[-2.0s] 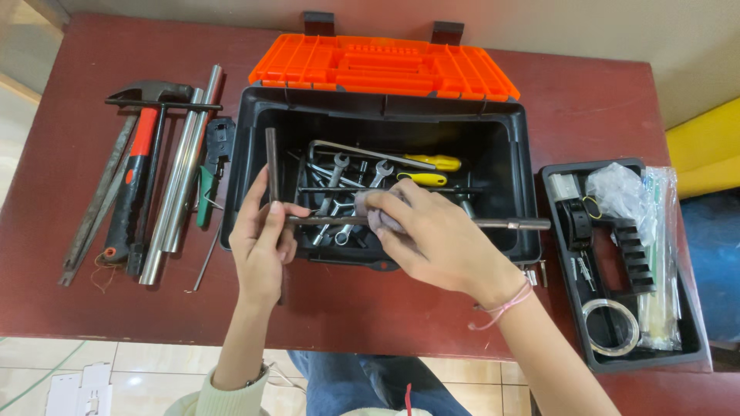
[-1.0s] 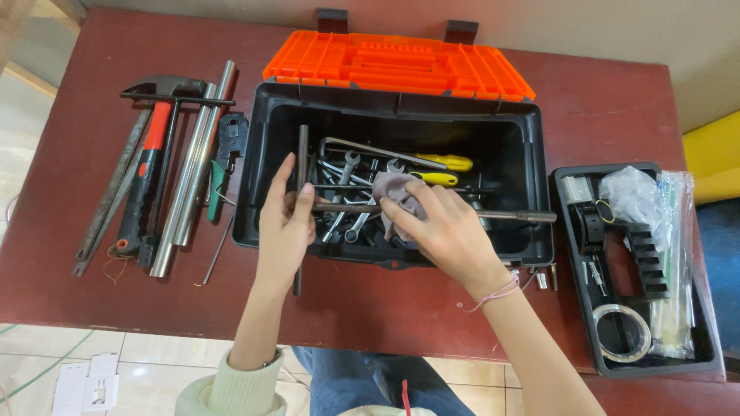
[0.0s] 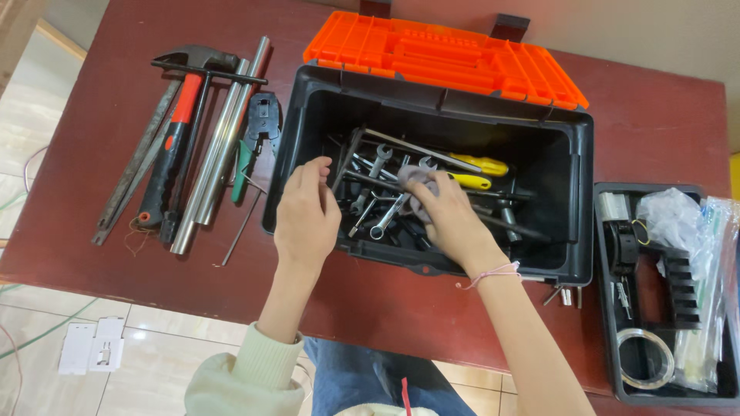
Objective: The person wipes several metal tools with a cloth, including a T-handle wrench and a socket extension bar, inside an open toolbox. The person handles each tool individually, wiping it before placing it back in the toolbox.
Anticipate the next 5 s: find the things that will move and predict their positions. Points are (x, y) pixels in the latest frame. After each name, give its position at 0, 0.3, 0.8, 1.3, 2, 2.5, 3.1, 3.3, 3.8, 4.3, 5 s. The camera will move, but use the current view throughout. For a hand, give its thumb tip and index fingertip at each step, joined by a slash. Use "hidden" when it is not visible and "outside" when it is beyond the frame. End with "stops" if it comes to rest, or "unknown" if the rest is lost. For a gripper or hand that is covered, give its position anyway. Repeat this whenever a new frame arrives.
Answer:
gray-purple cloth: (419, 188) (416, 202) (398, 179) (234, 91) (221, 92) (227, 102) (360, 57) (367, 98) (520, 186) (546, 184) (517, 171)
brownish steel T-handle wrench: (412, 194) (396, 200) (385, 193) stops
black T-handle socket wrench: (192, 141) (192, 141) (192, 141) (192, 141) (188, 127) (201, 144) (206, 118) (278, 143) (407, 192) (430, 197) (427, 204)
left hand: (323, 188)/(327, 161) (323, 185)/(324, 165) (264, 170)/(269, 152) (173, 159)/(170, 140) (178, 132)/(176, 110) (193, 143)/(184, 113) (193, 121)/(193, 79) (256, 158)/(276, 113) (414, 195)/(444, 173) (444, 202)/(472, 179) (441, 210)/(470, 191)
right hand: (432, 223)/(408, 188) (427, 228)/(404, 200) (404, 204)/(388, 174) (249, 128)/(221, 87) (231, 117)/(212, 87) (233, 128)/(218, 97) (364, 34)/(369, 28) (360, 88)/(369, 76) (500, 177)/(515, 164) (528, 179)/(550, 164) (502, 170)/(526, 143)

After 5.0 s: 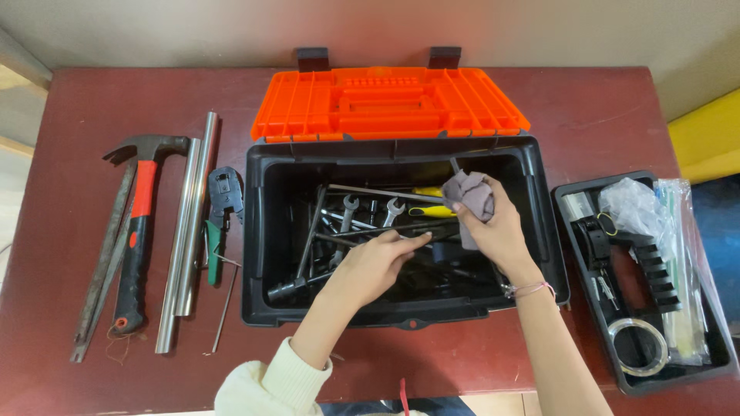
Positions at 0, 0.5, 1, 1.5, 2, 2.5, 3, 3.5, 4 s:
gray-purple cloth: (472, 203) (472, 222) (493, 219) (484, 224) (493, 212) (483, 208) (476, 216) (469, 224) (483, 220)
right hand: (456, 206)/(474, 174) (478, 199)/(473, 202) (480, 225)/(490, 203) (473, 236)/(487, 199) (477, 221)/(492, 191) (472, 205)/(482, 198) (460, 222)/(476, 196) (455, 233)/(463, 190) (477, 207)/(481, 202)

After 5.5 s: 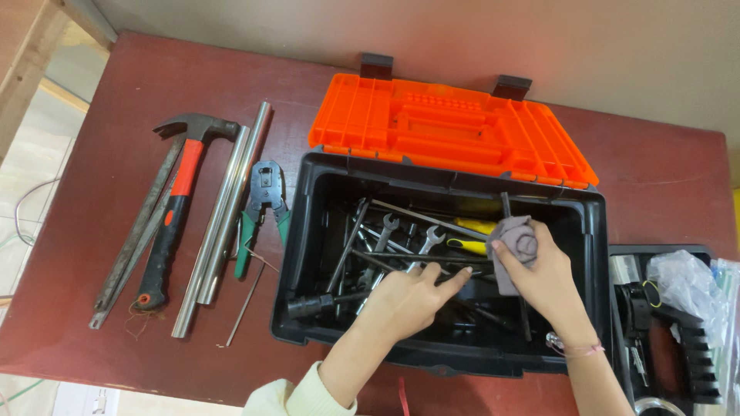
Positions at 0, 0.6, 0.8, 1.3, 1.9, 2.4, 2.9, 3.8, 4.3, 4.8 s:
gray-purple cloth: (513, 247) (536, 269) (528, 272) (522, 263) (535, 262) (543, 258) (551, 307) (551, 299) (552, 301) (545, 305)
black T-handle socket wrench: (420, 288) (427, 282) (425, 283) (421, 286) (429, 283) (427, 278) (433, 280) (435, 282) (434, 284) (425, 293)
right hand: (495, 243)/(518, 220) (525, 266)/(523, 258) (514, 275)/(524, 258) (509, 258)/(529, 239) (511, 266)/(540, 235) (536, 249)/(556, 232) (537, 315)/(552, 275) (528, 295)/(555, 274) (530, 299)/(555, 273) (521, 302)/(551, 278)

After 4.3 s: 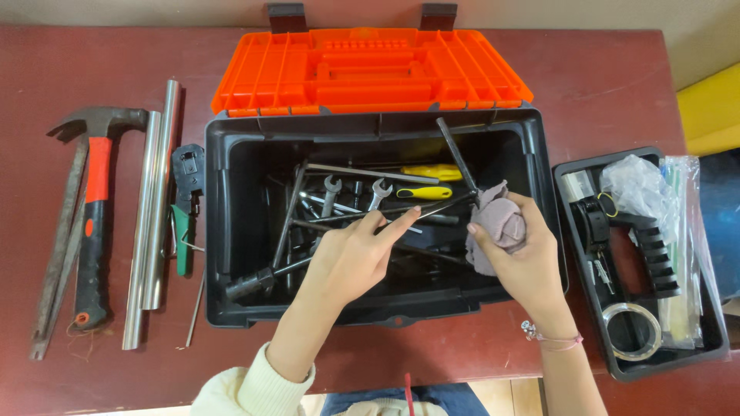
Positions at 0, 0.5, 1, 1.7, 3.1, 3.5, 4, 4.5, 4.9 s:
gray-purple cloth: (495, 226) (487, 231) (492, 226) (499, 226) (512, 215) (486, 174) (462, 168) (514, 213) (499, 236)
black T-handle socket wrench: (377, 233) (368, 244) (367, 243) (371, 247) (371, 255) (379, 255) (376, 259) (383, 255) (376, 252)
left hand: (382, 241)/(415, 206) (372, 253)/(404, 216) (368, 252)/(402, 214) (369, 259)/(407, 221) (375, 262)/(404, 228) (378, 270)/(413, 232) stops
right hand: (474, 229)/(495, 198) (464, 233)/(490, 203) (475, 221)/(500, 196) (477, 219)/(505, 198) (496, 201)/(508, 188) (469, 179)/(478, 158) (446, 182)/(469, 145) (497, 214)/(502, 203) (476, 241)/(495, 217)

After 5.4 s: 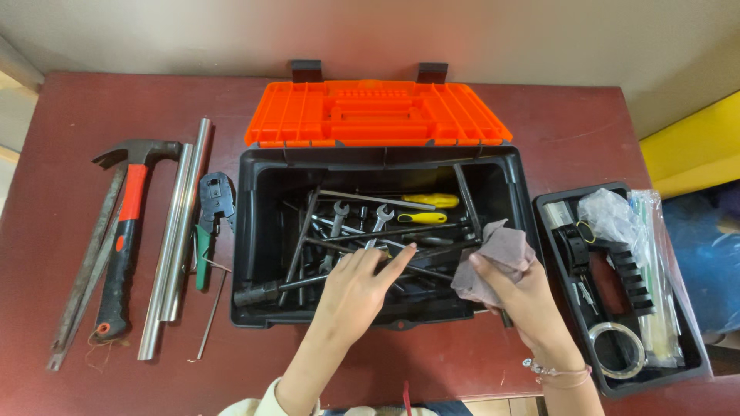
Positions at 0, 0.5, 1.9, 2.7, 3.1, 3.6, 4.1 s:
gray-purple cloth: (495, 260) (542, 276) (458, 265) (402, 231) (434, 226) (457, 212) (380, 224)
black T-handle socket wrench: (382, 265) (381, 219) (398, 259) (396, 232) (401, 230) stops
left hand: (379, 276)/(411, 244) (387, 229)/(399, 202) (296, 238)/(288, 209) (309, 217)/(304, 192) (314, 217)/(307, 191) (328, 225)/(293, 186) (356, 242)/(341, 201)
right hand: (478, 256)/(483, 244) (599, 255)/(546, 246) (450, 269)/(440, 244) (425, 256)/(403, 216) (432, 252)/(433, 204) (456, 238)/(450, 201) (383, 249)/(389, 210)

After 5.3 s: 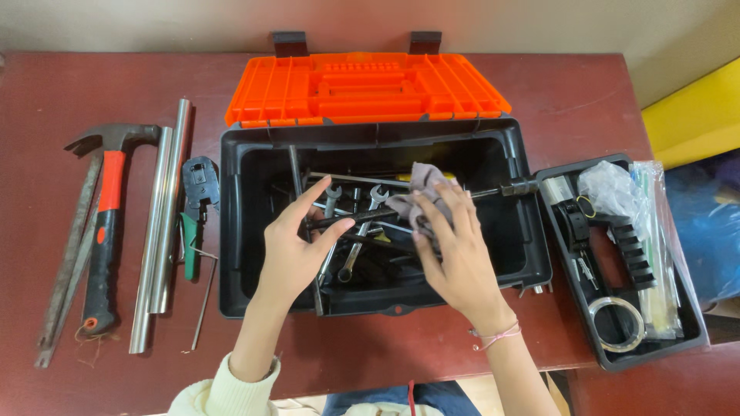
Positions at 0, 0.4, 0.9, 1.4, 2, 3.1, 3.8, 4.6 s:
gray-purple cloth: (421, 199) (474, 186) (438, 189) (450, 209) (433, 200) (470, 203) (420, 203) (436, 190)
left hand: (349, 226)/(327, 180) (349, 225)/(329, 180) (348, 224)/(343, 207) stops
right hand: (422, 236)/(417, 198) (468, 208)/(469, 178) (455, 218)/(444, 184) (386, 198)/(393, 186) (430, 190)/(436, 181) (458, 169)/(468, 169) (417, 202)/(425, 189) (435, 200)/(445, 170)

